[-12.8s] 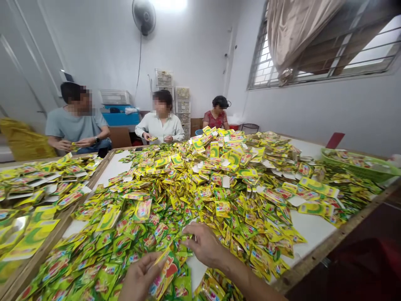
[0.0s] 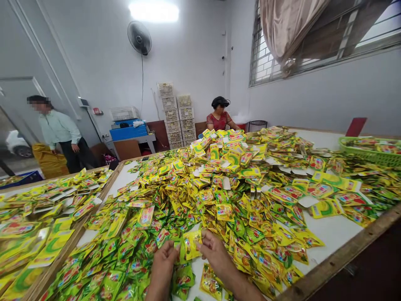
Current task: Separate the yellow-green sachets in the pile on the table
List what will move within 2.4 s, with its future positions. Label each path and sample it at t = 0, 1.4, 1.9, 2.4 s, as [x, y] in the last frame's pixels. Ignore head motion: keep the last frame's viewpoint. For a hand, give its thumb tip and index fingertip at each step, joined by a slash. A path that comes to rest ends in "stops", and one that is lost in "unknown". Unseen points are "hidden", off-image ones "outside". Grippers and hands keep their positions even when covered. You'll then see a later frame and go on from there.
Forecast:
yellow sachet: [191, 246] [188, 215] [190, 223] hidden
small yellow carton with red print: hidden [162, 231] [176, 238] hidden
left hand: [181, 241]/[180, 245] [164, 232]/[163, 227] [168, 244]/[163, 241] unknown
right hand: [194, 243]/[196, 242] [184, 215]/[183, 215] [185, 227]/[183, 230] unknown

